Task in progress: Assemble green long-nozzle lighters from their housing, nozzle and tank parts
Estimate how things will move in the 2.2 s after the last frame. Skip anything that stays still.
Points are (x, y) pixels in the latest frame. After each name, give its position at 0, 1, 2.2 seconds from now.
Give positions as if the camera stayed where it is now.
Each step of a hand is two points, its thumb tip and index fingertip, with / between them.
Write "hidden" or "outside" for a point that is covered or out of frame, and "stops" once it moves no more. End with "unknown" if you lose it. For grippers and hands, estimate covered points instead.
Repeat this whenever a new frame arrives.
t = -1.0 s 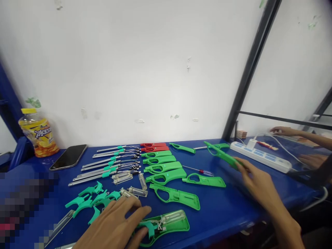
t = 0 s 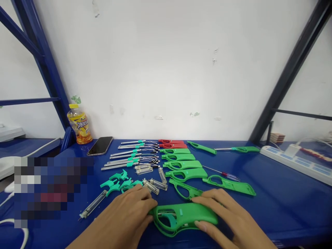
green housing cover half: (186, 214) (185, 225) (184, 225)
left hand: (147, 213)/(154, 221) (148, 226)/(154, 228) (163, 224)/(163, 210)
right hand: (196, 218)/(189, 202) (198, 235)/(188, 214) (194, 230)/(187, 215)

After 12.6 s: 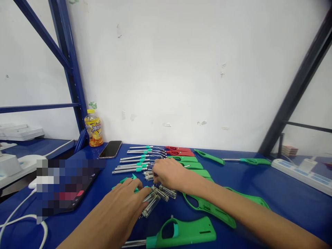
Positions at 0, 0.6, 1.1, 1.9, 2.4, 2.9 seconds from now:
green lighter body with metal nozzle: (174, 235) (174, 235) (180, 232) stops
red and purple handled screwdriver: hidden hidden (222, 215) (219, 216) (221, 221) (222, 225)
left hand: (139, 199)/(150, 198) (147, 198)/(156, 204) (166, 216)/(172, 222) (163, 244)/(174, 224) (160, 237)/(173, 225) (163, 239)/(174, 227)

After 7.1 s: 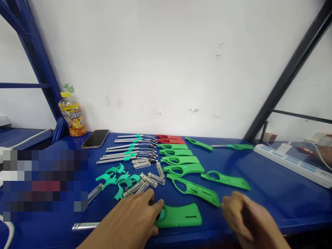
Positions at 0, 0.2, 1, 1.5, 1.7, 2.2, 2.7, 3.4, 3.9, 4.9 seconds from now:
red and purple handled screwdriver: hidden hidden (202, 205) (213, 180) (207, 185) (204, 182) (205, 192) (207, 195) (206, 190) (204, 192)
left hand: (149, 227)/(161, 215) (150, 222)/(163, 213) (151, 223)/(162, 213) (149, 222)/(162, 211) stops
right hand: (246, 193)/(245, 236) (249, 180)/(256, 223) (217, 164)/(222, 196) (219, 161)/(207, 185) (213, 169)/(203, 167) (204, 180)/(203, 174) (204, 188)/(201, 182) (207, 187)/(209, 180) (212, 182)/(206, 170) (209, 184)/(208, 182)

